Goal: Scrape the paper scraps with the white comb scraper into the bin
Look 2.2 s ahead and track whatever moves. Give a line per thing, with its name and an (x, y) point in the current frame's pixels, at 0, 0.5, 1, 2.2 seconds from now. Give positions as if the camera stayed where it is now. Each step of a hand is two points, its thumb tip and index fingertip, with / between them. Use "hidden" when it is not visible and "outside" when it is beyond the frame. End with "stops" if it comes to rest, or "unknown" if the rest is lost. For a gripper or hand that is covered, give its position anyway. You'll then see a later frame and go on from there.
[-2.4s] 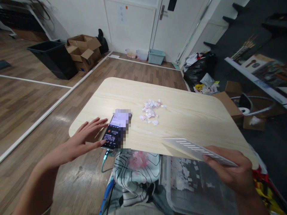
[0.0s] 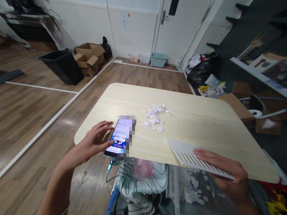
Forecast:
white comb scraper: (196, 158) (193, 158) (194, 157) (187, 159)
left hand: (113, 141)/(114, 130) (115, 135)/(115, 129) (117, 137)/(115, 129) (110, 130)/(113, 127)
right hand: (202, 161)/(195, 159) (199, 162)/(191, 158) (199, 162)/(191, 159) (194, 166)/(186, 161)

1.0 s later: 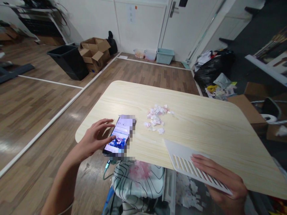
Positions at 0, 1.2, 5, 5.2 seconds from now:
white comb scraper: (194, 164) (187, 166) (191, 145) (195, 148)
left hand: (115, 136)/(115, 127) (110, 129)/(113, 125) (86, 162)/(81, 166) (94, 127)/(88, 137)
right hand: (199, 169)/(191, 166) (193, 174)/(184, 168) (205, 150)/(193, 146) (209, 155)/(197, 149)

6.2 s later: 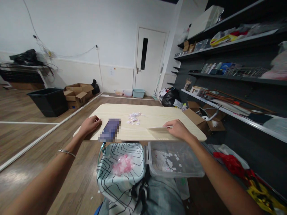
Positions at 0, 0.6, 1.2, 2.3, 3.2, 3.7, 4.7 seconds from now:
white comb scraper: (160, 127) (166, 129) (157, 132) (163, 132) (172, 135) (172, 135) (170, 131)
right hand: (168, 128)/(162, 128) (170, 126)/(164, 117) (162, 131)/(155, 121) (167, 129)/(161, 119) (176, 133)/(170, 123) (177, 133)/(170, 123) (176, 128)/(170, 119)

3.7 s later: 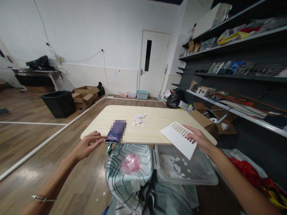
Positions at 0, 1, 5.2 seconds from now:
white comb scraper: (180, 139) (178, 134) (174, 135)
left hand: (104, 138)/(108, 140) (116, 135)/(106, 136) unknown
right hand: (185, 136)/(177, 126) (184, 131)/(177, 122) (179, 134)/(168, 135)

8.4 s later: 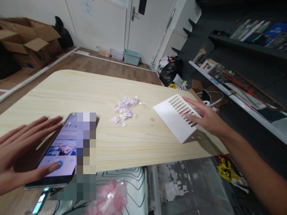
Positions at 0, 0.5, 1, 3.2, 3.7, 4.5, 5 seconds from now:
white comb scraper: (178, 117) (163, 143) (157, 155) (174, 149) (201, 151) (184, 131) (162, 130)
small pink paper scrap: (152, 119) (138, 138) hidden hidden hidden hidden hidden
right hand: (183, 112)/(178, 98) (166, 134)/(162, 118) (161, 144)/(155, 123) (177, 139)/(172, 123) (204, 139)/(197, 127) (185, 124)/(183, 111) (163, 121)/(159, 110)

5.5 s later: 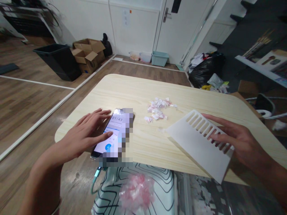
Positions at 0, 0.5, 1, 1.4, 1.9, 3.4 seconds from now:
white comb scraper: (202, 142) (206, 146) (206, 148) (206, 150) (204, 151) (201, 139)
left hand: (103, 134)/(111, 115) (105, 132)/(111, 115) (105, 133)/(111, 115) (111, 136)/(112, 116) (118, 123)/(112, 114) (111, 110)/(111, 103)
right hand: (204, 132)/(198, 116) (209, 137)/(204, 121) (207, 136)/(204, 122) (207, 138)/(203, 123) (207, 138)/(203, 123) (210, 131)/(197, 113)

